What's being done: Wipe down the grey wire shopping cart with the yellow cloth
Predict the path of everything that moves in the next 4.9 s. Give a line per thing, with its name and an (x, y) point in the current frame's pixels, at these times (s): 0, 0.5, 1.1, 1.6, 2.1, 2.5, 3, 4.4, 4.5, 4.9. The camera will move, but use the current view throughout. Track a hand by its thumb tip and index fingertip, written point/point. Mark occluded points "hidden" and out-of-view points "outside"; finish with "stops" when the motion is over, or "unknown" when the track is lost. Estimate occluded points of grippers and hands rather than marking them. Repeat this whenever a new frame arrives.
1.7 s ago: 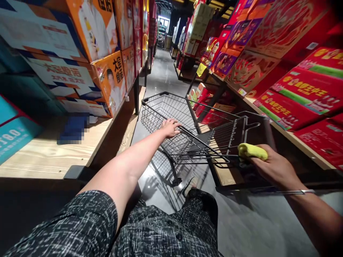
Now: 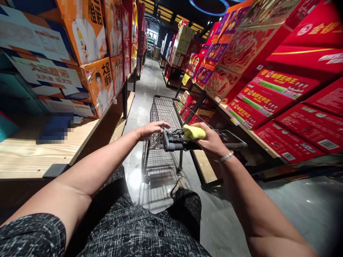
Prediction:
grey wire shopping cart: (171, 128) (167, 127) (163, 125) (168, 126) (172, 128) (169, 128) (173, 129) (170, 130) (170, 129) (168, 127)
yellow cloth: (193, 133) (184, 128) (176, 124) (190, 134) (221, 135) (186, 131) (200, 145) (208, 151) (215, 154) (195, 152)
left hand: (163, 131)/(170, 129) (168, 131)/(164, 136) (166, 129)/(165, 134) (164, 128)/(165, 135) (165, 128)/(165, 135) (163, 127)/(164, 134) (159, 124)/(159, 132) (144, 114)/(141, 118) (142, 116)/(140, 116) (174, 146)/(174, 139)

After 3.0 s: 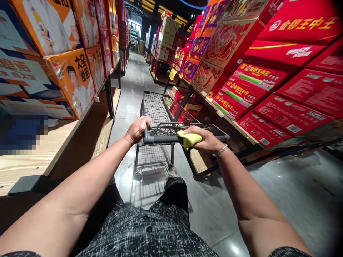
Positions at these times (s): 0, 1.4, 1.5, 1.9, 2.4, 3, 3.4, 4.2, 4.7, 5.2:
grey wire shopping cart: (161, 125) (159, 126) (158, 125) (156, 123) (153, 122) (148, 122) (154, 123) (142, 124) (147, 122) (159, 124)
yellow cloth: (189, 138) (197, 144) (204, 145) (184, 146) (170, 153) (177, 131) (178, 137) (179, 131) (172, 125) (140, 120)
left hand: (146, 121)/(147, 129) (129, 111)/(127, 116) (128, 113)/(126, 114) (163, 142)/(163, 135) (155, 147)/(155, 141) (164, 147)/(151, 143) (165, 147)/(165, 141) (171, 148)/(164, 147) (157, 139)/(155, 137) (120, 113)/(122, 117)
right hand: (188, 145)/(184, 136) (197, 147)/(193, 139) (203, 150)/(200, 140) (187, 152)/(182, 139) (163, 165)/(166, 150) (172, 134)/(176, 128) (172, 139)/(177, 134) (175, 132)/(175, 126) (167, 125)/(168, 121) (133, 127)/(140, 115)

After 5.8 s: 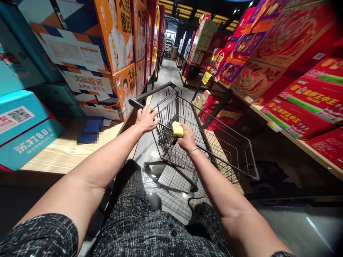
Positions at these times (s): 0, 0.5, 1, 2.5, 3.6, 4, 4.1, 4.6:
grey wire shopping cart: (196, 143) (191, 149) (186, 146) (186, 142) (186, 143) stops
yellow cloth: (177, 129) (175, 126) (180, 118) (162, 122) (178, 130) (185, 115) (188, 106) (185, 137)
left hand: (159, 120)/(158, 115) (154, 119)/(153, 112) (173, 126)/(177, 124) (156, 114)/(153, 101) unknown
right hand: (178, 137)/(177, 127) (175, 132)/(173, 123) (179, 120)/(178, 115) (162, 130)/(161, 128) (178, 136)/(176, 131) (186, 120)/(186, 113) (187, 113)/(187, 106) (187, 139)/(184, 137)

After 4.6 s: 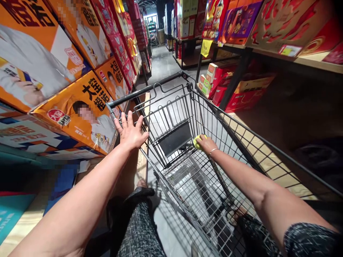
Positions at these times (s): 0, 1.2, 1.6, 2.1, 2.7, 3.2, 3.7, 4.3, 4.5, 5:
yellow cloth: (198, 141) (185, 162) (171, 163) (177, 175) (216, 129) (224, 112) (211, 147) (184, 181) (182, 174) (197, 185)
left hand: (147, 132)/(141, 117) (158, 124)/(149, 108) (159, 124)/(149, 109) (161, 119)/(151, 105) (162, 119)/(152, 106) (162, 121)/(154, 106) (160, 120)/(153, 107) (159, 119)/(152, 107) (158, 111)/(150, 104) (170, 147)/(170, 131)
right hand: (201, 143)/(196, 141) (187, 171)/(183, 162) (169, 169)/(167, 157) (177, 185)/(173, 182) (215, 132)/(213, 131) (219, 124)/(217, 120) (216, 151)/(208, 144) (182, 186)/(178, 178) (177, 175)/(175, 162) (202, 191)/(193, 186)

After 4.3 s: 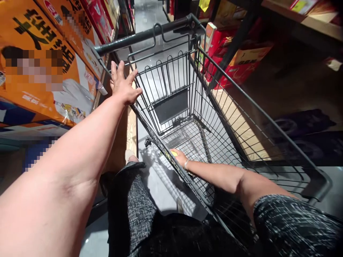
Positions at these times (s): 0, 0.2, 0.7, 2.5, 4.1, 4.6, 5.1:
grey wire shopping cart: (196, 139) (196, 135) (198, 137) (188, 126) (188, 128) (183, 130) (190, 132)
yellow cloth: (174, 153) (172, 147) (185, 156) (170, 158) (248, 157) (202, 185) (183, 190)
left hand: (147, 88)/(138, 73) (145, 77)/(134, 67) (160, 121)/(160, 103) (157, 102)/(164, 97) (166, 116)/(169, 116) (160, 110)/(169, 114) (158, 109)/(166, 108)
right hand: (172, 158)/(168, 151) (168, 148)/(165, 137) (189, 161)/(181, 157) (167, 152)/(166, 145) (228, 170)/(224, 167) (194, 185)/(195, 183) (166, 190)/(169, 180)

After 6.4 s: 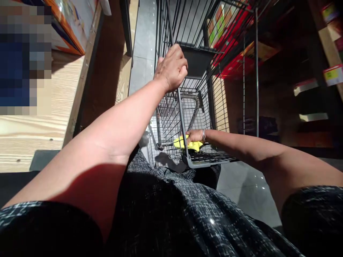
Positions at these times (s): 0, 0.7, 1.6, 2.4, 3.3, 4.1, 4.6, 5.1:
grey wire shopping cart: (201, 89) (206, 96) (225, 106) (252, 105) (299, 111) (267, 102) (260, 102) (241, 94)
yellow cloth: (188, 143) (183, 148) hidden (222, 116) (218, 107) (177, 107) (202, 98) (193, 114)
left hand: (185, 69)/(189, 77) (184, 73)/(181, 84) (184, 81)/(186, 53) (197, 129)/(195, 110) unknown
right hand: (185, 144)/(182, 142) (185, 163)/(175, 149) unknown

